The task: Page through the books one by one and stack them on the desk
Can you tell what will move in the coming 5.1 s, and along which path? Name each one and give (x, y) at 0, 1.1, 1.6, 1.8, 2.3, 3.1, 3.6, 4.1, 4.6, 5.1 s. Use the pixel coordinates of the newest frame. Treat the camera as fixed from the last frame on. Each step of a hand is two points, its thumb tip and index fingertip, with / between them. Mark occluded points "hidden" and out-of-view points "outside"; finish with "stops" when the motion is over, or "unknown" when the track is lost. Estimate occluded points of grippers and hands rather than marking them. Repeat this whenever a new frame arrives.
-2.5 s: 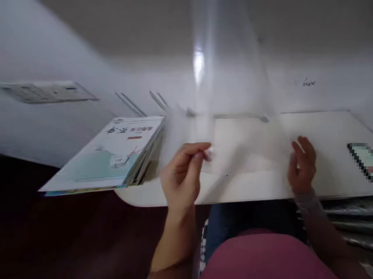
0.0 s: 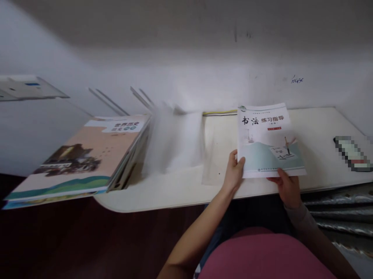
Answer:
white and green calligraphy book: (269, 141) (281, 145) (205, 143) (209, 155) (213, 155) (216, 151) (242, 149) (253, 148) (260, 145) (263, 145)
clear plastic book cover: (224, 149) (238, 153) (221, 157) (248, 155) (251, 155) (248, 153) (261, 151) (267, 153) (270, 152) (271, 153)
left hand: (245, 157)/(242, 150) (205, 165)/(208, 162) (204, 168)/(209, 165) (206, 171)/(210, 161) (196, 173)/(202, 165) (229, 176)/(225, 158) (279, 179)/(275, 162) (283, 180)/(280, 163) (287, 180)/(285, 163) (296, 180)/(292, 163)
right hand: (279, 169)/(282, 158) (296, 171)/(295, 158) (234, 166)/(229, 151) (214, 179)/(210, 168) (216, 188)/(215, 177) (249, 165)/(251, 169) (285, 177)/(284, 165) (289, 179)/(289, 163) (289, 180)/(292, 161) (296, 176)/(296, 160)

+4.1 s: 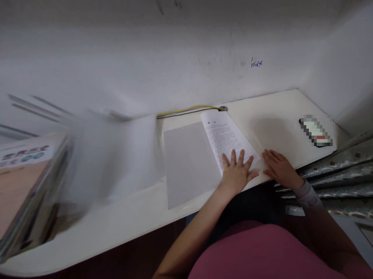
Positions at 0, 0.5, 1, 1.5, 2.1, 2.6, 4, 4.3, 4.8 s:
white and green calligraphy book: (209, 155) (212, 153) (214, 154) (216, 155) (217, 154) (217, 155) (216, 154) (216, 154) (218, 156)
left hand: (257, 174)/(253, 157) (261, 172)/(257, 156) (269, 170)/(264, 154) (273, 177)/(266, 158) (273, 174)/(264, 155) (272, 177)/(268, 156) (274, 174)/(268, 155) (276, 177)/(267, 156) (279, 179)/(268, 154)
right hand: (264, 170)/(262, 154) (263, 171)/(264, 152) (269, 167)/(268, 150) (272, 162)/(274, 149) (272, 161)/(273, 149) (275, 157)/(272, 148) (275, 147)/(269, 139) (270, 158)/(269, 145) (270, 158)/(269, 146)

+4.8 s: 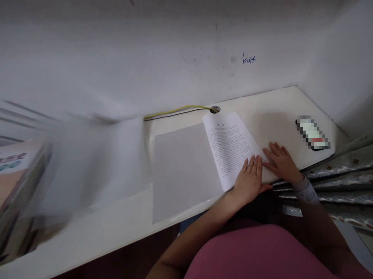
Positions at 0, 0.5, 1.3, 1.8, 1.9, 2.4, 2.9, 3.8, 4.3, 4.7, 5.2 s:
white and green calligraphy book: (209, 161) (207, 162) (212, 161) (209, 161) (210, 162) (212, 161) (212, 160) (212, 158) stops
clear plastic book cover: (236, 154) (236, 154) (218, 160) (213, 162) stops
left hand: (272, 186)/(261, 159) (257, 183)/(250, 156) (169, 180)/(143, 170) (170, 181)/(147, 170) (171, 181)/(149, 169) (172, 182)/(159, 169) (170, 182)/(158, 171) stops
right hand: (264, 163)/(264, 150) (267, 161)/(265, 150) (242, 172)/(244, 156) (242, 169)/(247, 153) (242, 169)/(248, 153) (231, 172)/(231, 154) (232, 172)/(235, 152) (238, 171)/(239, 151) (239, 169)/(241, 149) (239, 166)/(242, 147) (229, 172)/(229, 150)

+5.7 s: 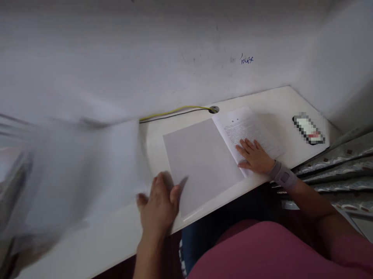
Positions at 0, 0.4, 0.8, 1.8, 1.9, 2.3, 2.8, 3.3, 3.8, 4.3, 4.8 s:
white and green calligraphy book: (221, 154) (224, 154) (226, 153) (229, 156) (229, 156) (238, 136) (251, 145) (249, 147) (246, 148) (243, 148) (238, 153)
clear plastic book cover: (219, 159) (219, 159) (221, 159) (226, 158) (226, 158) (226, 158) (199, 172) (199, 169) (198, 170) (196, 168) (191, 172)
left hand: (174, 187)/(161, 175) (178, 185)/(160, 175) (175, 185)/(163, 174) (183, 182)/(186, 184) (187, 182)/(187, 189) (255, 140)/(255, 150) (245, 185)/(234, 167) (243, 184)/(232, 166) (242, 184)/(232, 167) (204, 186)/(192, 172) (198, 189)/(185, 174)
right hand: (237, 166)/(236, 148) (240, 165)/(238, 147) (242, 164)/(240, 147) (224, 191)/(222, 167) (224, 191)/(221, 167) (265, 143)/(247, 129) (276, 144)/(268, 142) (273, 144)/(272, 138) (274, 145)/(265, 136) (224, 180)/(215, 169) (213, 186)/(206, 176)

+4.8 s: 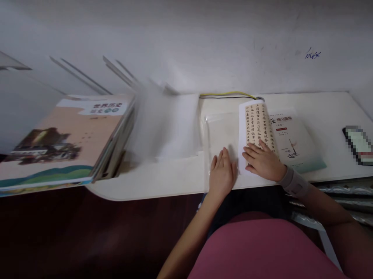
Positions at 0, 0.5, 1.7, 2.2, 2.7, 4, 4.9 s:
white and green calligraphy book: (277, 144) (278, 144) (271, 148) (270, 148) (271, 149) (263, 148) (261, 149)
clear plastic book cover: (230, 147) (231, 148) (229, 151) (227, 152) (228, 151) (250, 151) (250, 151)
left hand: (234, 163)/(227, 147) (233, 163)/(226, 148) (243, 185)/(246, 182) (245, 184)/(247, 179) (244, 185)/(247, 180) (267, 179)/(251, 155) (272, 172)/(255, 149)
right hand: (246, 166)/(241, 156) (245, 165)/(240, 152) (242, 120)/(241, 110) (241, 131)/(234, 130) (228, 128)/(224, 118) (254, 141)/(253, 122) (255, 141)/(254, 124)

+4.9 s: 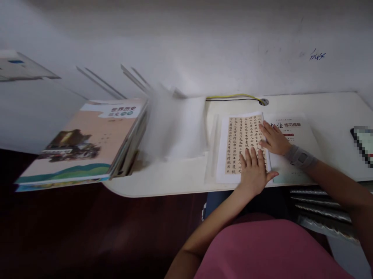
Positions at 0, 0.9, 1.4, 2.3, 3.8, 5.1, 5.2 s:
white and green calligraphy book: (265, 150) (268, 149) (268, 149) (264, 146) (291, 157) (288, 150) (284, 154)
clear plastic book cover: (254, 151) (254, 151) (255, 152) (248, 148) (267, 136) (291, 151) (287, 155)
left hand: (277, 173)/(260, 150) (276, 168)/(260, 148) (238, 172)/(219, 157) (233, 185)/(218, 162) (266, 157)/(267, 137) (295, 155)/(281, 138) (289, 154)/(277, 137)
right hand: (259, 142)/(259, 125) (261, 145)/(261, 125) (256, 150)/(256, 131) (216, 134)/(213, 121) (274, 127)/(270, 105) (315, 150)/(312, 136) (311, 150)/(305, 136)

